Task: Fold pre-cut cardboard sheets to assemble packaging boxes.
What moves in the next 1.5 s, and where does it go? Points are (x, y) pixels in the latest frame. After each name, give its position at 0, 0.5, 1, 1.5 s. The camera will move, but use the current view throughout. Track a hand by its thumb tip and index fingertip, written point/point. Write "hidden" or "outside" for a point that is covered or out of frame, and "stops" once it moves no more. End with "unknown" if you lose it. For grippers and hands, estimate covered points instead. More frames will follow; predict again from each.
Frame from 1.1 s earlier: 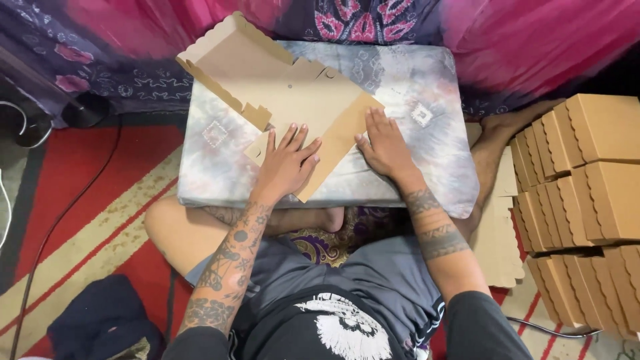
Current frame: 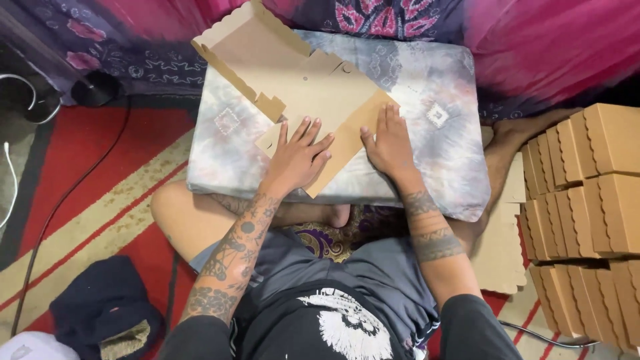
right hand: (361, 129)/(382, 108) (363, 129)/(388, 109) (351, 136)/(375, 115) (330, 161)/(352, 136)

